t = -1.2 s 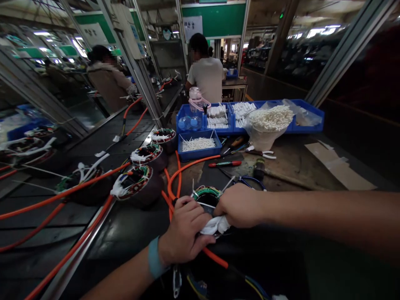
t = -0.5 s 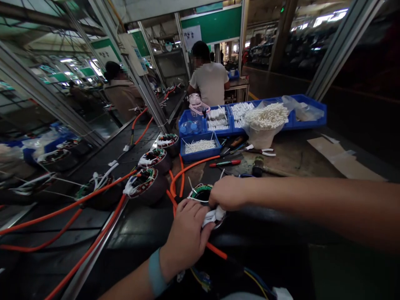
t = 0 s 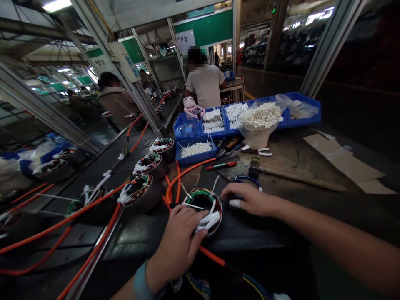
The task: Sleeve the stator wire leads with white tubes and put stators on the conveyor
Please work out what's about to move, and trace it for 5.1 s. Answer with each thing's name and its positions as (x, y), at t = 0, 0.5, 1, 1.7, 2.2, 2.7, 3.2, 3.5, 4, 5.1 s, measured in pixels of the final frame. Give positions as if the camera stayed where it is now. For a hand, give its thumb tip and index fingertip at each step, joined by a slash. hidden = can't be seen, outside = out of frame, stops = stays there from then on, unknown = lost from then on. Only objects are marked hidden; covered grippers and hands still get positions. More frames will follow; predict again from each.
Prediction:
white cable tie: hidden hidden hidden hidden hidden hidden hidden hidden (236, 260) (232, 247)
left hand: (204, 229)/(212, 211) (211, 230)/(213, 218) (210, 229)/(210, 218) (210, 230)/(209, 217) (211, 226)/(213, 220) (209, 221)/(216, 209) stops
right hand: (232, 201)/(223, 198) (217, 203)/(216, 207) (215, 199)/(220, 202) (225, 209)/(214, 213) (218, 215)/(217, 219) (247, 152)/(242, 149) (274, 125)/(273, 122) (279, 119)/(280, 114) outside (269, 295)/(252, 297)

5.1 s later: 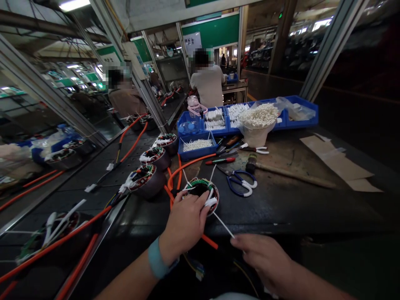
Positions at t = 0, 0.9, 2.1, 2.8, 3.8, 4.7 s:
stator with loose white sleeves and orange cable: (57, 238) (57, 238) (57, 238) (57, 238) outside outside
white cable tie: (224, 225) (213, 209) (196, 194) (203, 205) hidden hidden
left hand: (206, 206)/(212, 194) (207, 209)/(218, 200) (205, 209)/(209, 206) (210, 212)/(207, 201) outside/(31, 294) outside
right hand: (253, 263)/(238, 262) (212, 212)/(220, 207) (207, 202)/(214, 204) (208, 203)/(208, 204) (181, 252)/(151, 258) (187, 262)/(161, 273)

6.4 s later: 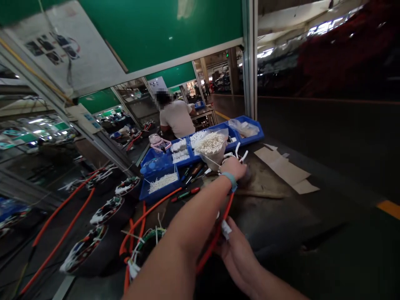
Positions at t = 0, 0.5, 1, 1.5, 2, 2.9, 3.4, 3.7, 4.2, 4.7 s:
stator with white-sleeved leads and orange cable: (149, 254) (149, 254) (153, 261) (148, 262) (146, 265) (145, 273) (142, 275) (141, 274) (142, 270) (145, 268)
stator with loose white sleeves and orange cable: (236, 171) (248, 171) stops
white cable tie: hidden hidden hidden hidden hidden outside outside outside outside (114, 274)
left hand: (253, 168)/(247, 166) (163, 231)/(175, 218) (157, 280)/(161, 259) (149, 284)/(151, 273) (150, 288)/(150, 267) (147, 293)/(151, 265) (147, 290)/(150, 271) (147, 289)/(151, 274) (145, 292)/(154, 270) (160, 293)/(153, 276)

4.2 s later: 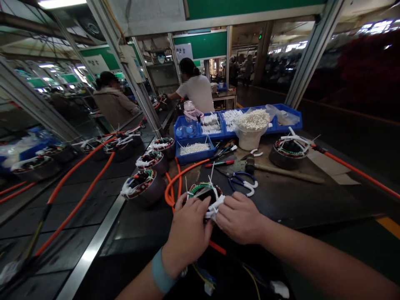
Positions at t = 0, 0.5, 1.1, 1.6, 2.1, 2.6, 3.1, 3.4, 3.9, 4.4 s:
wooden-handled mallet: (279, 172) (279, 172) (279, 172) (269, 174) (248, 208) (269, 211) (231, 200) (258, 183) (281, 181) (281, 181)
white cable tie: (212, 212) (201, 194) (208, 198) (208, 198) hidden hidden hidden hidden hidden hidden
left hand: (210, 219)/(217, 205) (220, 223)/(212, 210) (212, 231)/(211, 210) (218, 229)/(209, 214) (218, 225)/(208, 217) (217, 224)/(208, 216) (217, 223)/(208, 216) (217, 221)/(209, 214) (215, 217)/(209, 207) unknown
right hand: (217, 220)/(222, 223) (213, 209)/(212, 208) (230, 182)/(224, 181) (272, 178)/(269, 174) (252, 230)/(245, 223) (261, 234)/(250, 224) (256, 208)/(247, 205) (265, 193)/(261, 192) (259, 137)/(259, 131) (265, 125)/(262, 123)

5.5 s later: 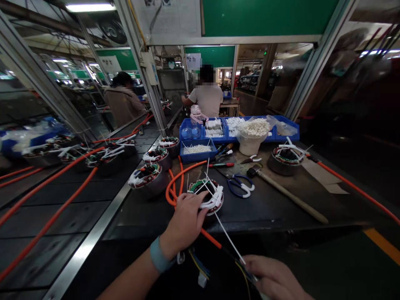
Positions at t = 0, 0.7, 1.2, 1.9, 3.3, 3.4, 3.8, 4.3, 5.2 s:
blue-handled scissors: (238, 184) (238, 184) (238, 184) (238, 184) (266, 199) (265, 212) (245, 205) (240, 193) (225, 183)
white cable tie: (229, 238) (215, 207) (213, 203) (217, 210) hidden hidden hidden hidden hidden
bunch of white cable tie offcuts: hidden hidden hidden hidden hidden hidden hidden (218, 175) (187, 177)
left hand: (205, 208)/(211, 193) (206, 206)/(213, 199) (208, 206)/(216, 202) (213, 217)/(208, 209) (215, 214)/(212, 208) (220, 201)/(219, 197) (218, 193)/(217, 193) (220, 178)/(221, 179) (190, 177)/(194, 177)
right hand: (261, 294)/(253, 287) (217, 216)/(220, 211) (215, 210)/(218, 207) (208, 203)/(211, 202) (256, 198)/(246, 190) (262, 209)/(248, 201) (253, 205)/(243, 202) (246, 194)/(237, 190) (231, 182)/(226, 182)

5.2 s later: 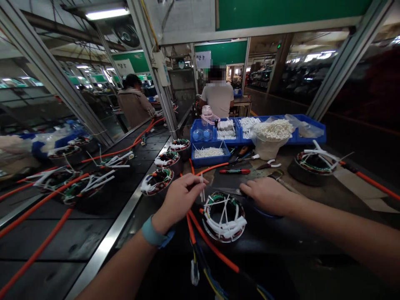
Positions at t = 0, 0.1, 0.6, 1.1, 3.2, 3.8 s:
blue-handled scissors: (244, 194) (248, 193) (237, 204) (260, 221) (259, 209) (259, 209)
bunch of white cable tie offcuts: (202, 188) (212, 195) (198, 195) (223, 212) hidden hidden
left hand: (206, 188)/(210, 188) (212, 200)/(216, 197) (203, 192)/(203, 195) (228, 219)/(231, 218) (239, 233)/(243, 208) (242, 211)/(235, 202)
right hand: (251, 193)/(244, 192) (257, 194)/(247, 191) (243, 201)/(237, 200) (274, 220)/(260, 218) (296, 158)/(288, 154) (251, 139)/(243, 142)

